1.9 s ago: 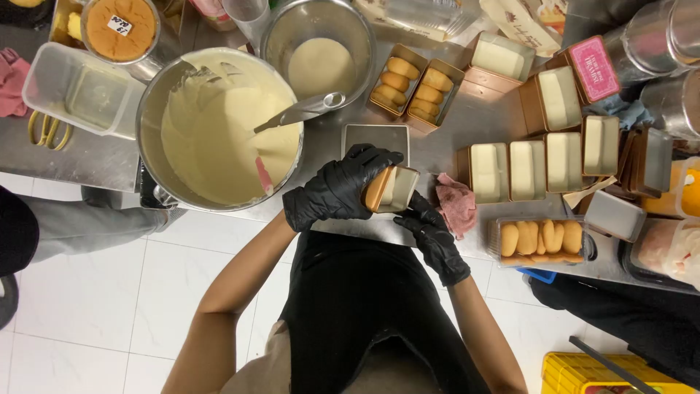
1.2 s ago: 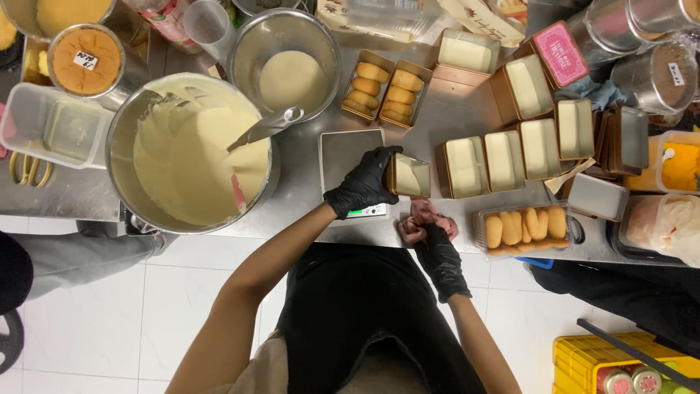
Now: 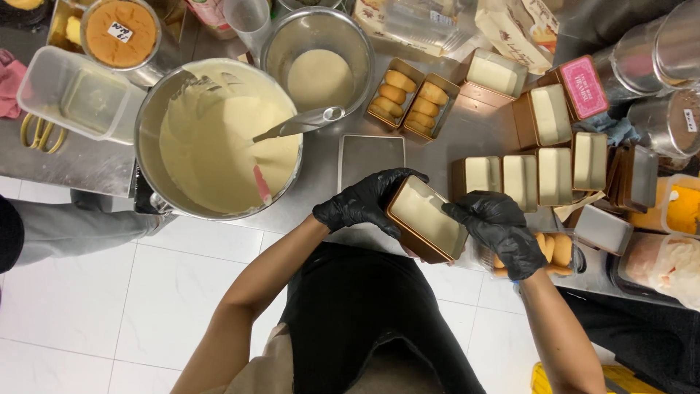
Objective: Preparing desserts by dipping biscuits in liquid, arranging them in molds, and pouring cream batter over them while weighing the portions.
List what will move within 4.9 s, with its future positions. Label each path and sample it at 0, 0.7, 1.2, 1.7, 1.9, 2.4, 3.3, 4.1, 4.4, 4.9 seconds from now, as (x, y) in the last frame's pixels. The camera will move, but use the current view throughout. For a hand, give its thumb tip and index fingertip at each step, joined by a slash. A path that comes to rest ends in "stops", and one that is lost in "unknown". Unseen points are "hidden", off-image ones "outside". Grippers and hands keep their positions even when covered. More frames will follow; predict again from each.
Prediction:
gold rectangular tin of cream: (428, 219) (399, 229) (404, 238) (393, 220) (400, 204) (432, 211) (444, 194) (522, 130) (500, 131) (496, 111)
pink cleaning cloth: (413, 252) (413, 252) (413, 252) (413, 252) (441, 233) (438, 232) (432, 231) stops
left hand: (400, 237)/(425, 182) (371, 248)/(377, 196) (365, 247)/(367, 205) (372, 246)/(382, 187) (378, 229)/(389, 168) (411, 222)/(428, 158) (389, 189)/(394, 171) (387, 196)/(393, 179) (385, 197)/(391, 180) (380, 192)/(388, 179)
right hand: (447, 211)/(456, 214) (329, 185)/(322, 180) (304, 188)/(303, 195) (474, 203)/(463, 212) (441, 250)/(444, 253) (452, 254)/(454, 242) (428, 218)/(469, 204) (518, 158)/(565, 132) (502, 152)/(530, 116) (423, 151)/(421, 137)

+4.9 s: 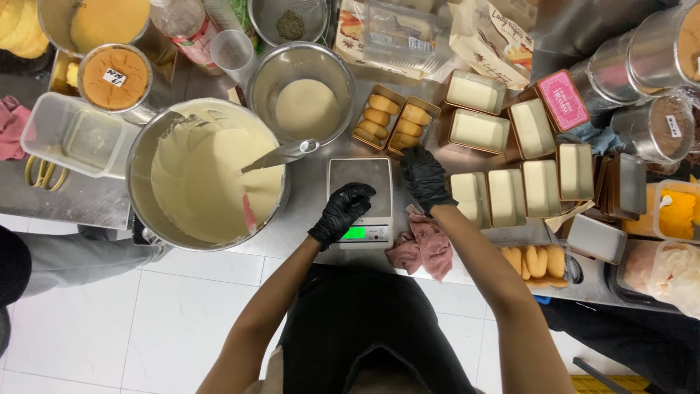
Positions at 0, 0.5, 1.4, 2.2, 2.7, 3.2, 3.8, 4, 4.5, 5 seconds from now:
gold rectangular tin with ladyfingers: (411, 127) (386, 183) (359, 175) stops
long steel ladle: (269, 159) (269, 159) (269, 159) (269, 159) (269, 159) (256, 156) (244, 210) (264, 198) (270, 172) (267, 157)
left hand: (367, 208)/(373, 195) (346, 170)/(347, 159) (327, 196)/(332, 186) (333, 203)/(334, 188) (332, 203)/(334, 190) (306, 226)/(308, 217) (294, 232)/(293, 227) stops
right hand: (407, 166)/(404, 153) (440, 201)/(421, 189) (385, 230)/(388, 217) (384, 224)/(388, 216) (401, 230)/(399, 223) (270, 143)/(260, 132) (256, 220)/(242, 207) (290, 193)/(282, 183) (318, 161)/(307, 159) (314, 148)/(300, 138)

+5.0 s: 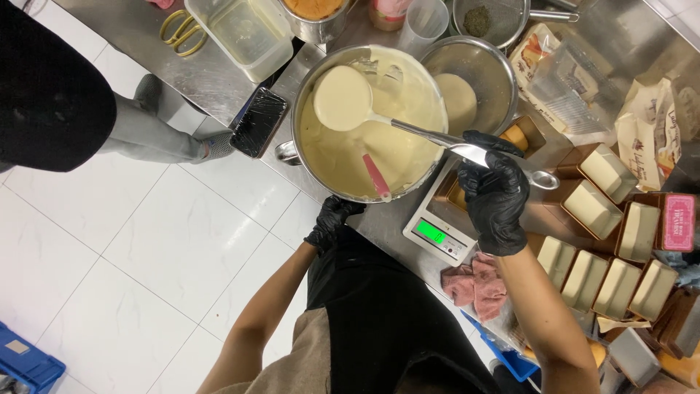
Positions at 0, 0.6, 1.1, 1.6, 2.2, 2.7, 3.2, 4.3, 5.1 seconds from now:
long steel ladle: (429, 136) (509, 155) (539, 167) (538, 120) (517, 89) (523, 143) (539, 158) (561, 188) (600, 246)
left hand: (360, 209)/(361, 203) (355, 207)/(359, 201) (358, 200)/(362, 196) (356, 200)/(362, 194) (352, 197)/(357, 190) (351, 201)/(358, 200) (351, 202)/(357, 198) (355, 199)/(357, 190) (350, 193)/(355, 190)
right hand: (495, 157)/(480, 138) (609, 184)/(597, 176) (643, 203)/(632, 193) (635, 154)/(627, 147) (622, 126)/(606, 111) (642, 181)/(617, 171) (655, 201)/(634, 189) (661, 244)/(640, 226) outside/(686, 318)

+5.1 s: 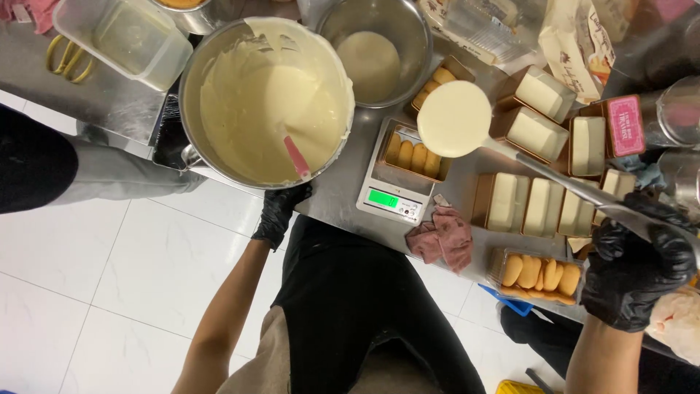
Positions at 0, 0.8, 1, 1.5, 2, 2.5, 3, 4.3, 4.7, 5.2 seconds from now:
long steel ladle: (549, 173) (509, 208) (514, 213) (515, 193) (512, 193) (520, 191) (525, 189) (509, 202) (487, 211) (500, 209)
left hand: (299, 187)/(304, 182) (289, 180)/(297, 174) (289, 182)/(295, 176) (291, 184)/(297, 179) (291, 184)/(297, 179) (290, 183)/(296, 180) (291, 184)/(297, 178) (296, 189)/(300, 185) (293, 189)/(298, 185) (284, 186)/(295, 179)
right hand: (660, 239)/(633, 223) (556, 256)/(549, 232) (554, 259)/(551, 241) (575, 238)/(569, 227) (582, 238)/(567, 225) (594, 240)/(586, 232) (598, 241)/(589, 231) (574, 257)/(563, 240) (522, 260)/(523, 246) (548, 267)/(540, 249)

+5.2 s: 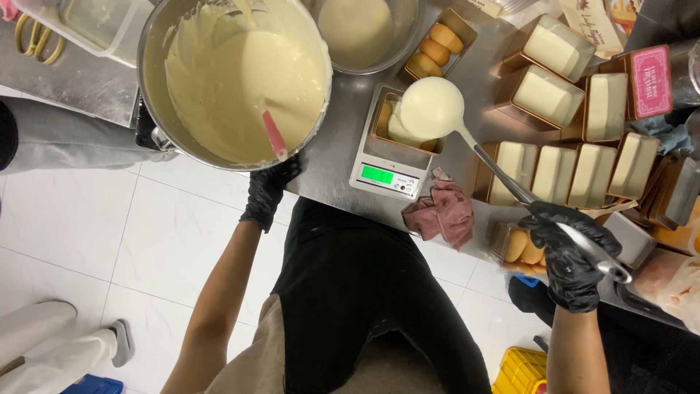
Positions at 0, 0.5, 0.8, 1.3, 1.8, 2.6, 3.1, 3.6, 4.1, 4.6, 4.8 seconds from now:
long steel ladle: (503, 177) (524, 157) (525, 157) (513, 171) (500, 177) (526, 163) (523, 167) (526, 166) (529, 159) stops
right hand: (556, 240)/(547, 221) (604, 218)/(601, 210) (607, 217)/(600, 207) (595, 237)/(570, 214) (537, 229)/(537, 217) (593, 226)/(596, 216) (590, 229)/(592, 215) (586, 226)/(594, 213) (604, 220)/(603, 211) (615, 212)/(602, 204) (616, 210)/(601, 203)

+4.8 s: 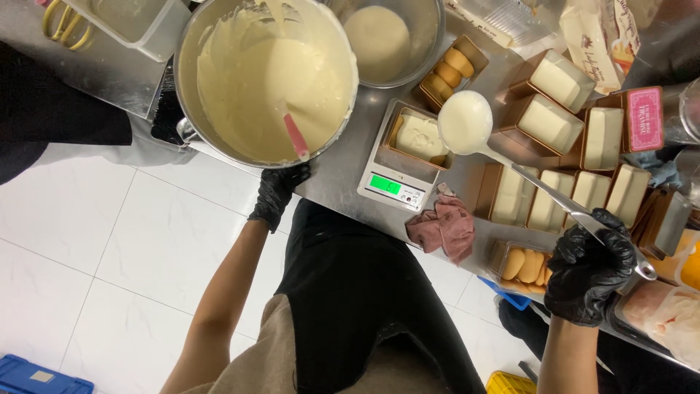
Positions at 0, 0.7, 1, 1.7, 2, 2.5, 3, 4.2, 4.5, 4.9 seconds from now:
gold rectangular tin with ladyfingers: (419, 138) (419, 138) (419, 138) (419, 138) (419, 138) (419, 138) (436, 182) (458, 189) (490, 204) (536, 212)
long steel ladle: (536, 181) (540, 183) (531, 184) (413, 96) (358, 67) (347, 122) stops
pink cleaning cloth: (442, 227) (442, 227) (442, 227) (442, 227) (442, 227) (442, 227) (442, 227) (420, 235) (424, 239) (421, 244)
left hand: (295, 168)/(302, 164) (304, 177)/(308, 172) (311, 180)/(307, 168) (311, 181)/(306, 173) (307, 175)/(310, 171) (398, 163)/(400, 97) (412, 198)/(430, 145) (428, 212)/(453, 143) (445, 222)/(474, 151) (468, 236)/(506, 181)
right hand: (612, 238)/(598, 230) (615, 240)/(602, 234) (606, 238)/(592, 230) (497, 114)/(474, 95) (420, 114)/(410, 72) (465, 170)/(474, 136) (458, 173)/(458, 167) (443, 235)/(451, 233) (448, 237)/(449, 234) (443, 239)/(442, 234)

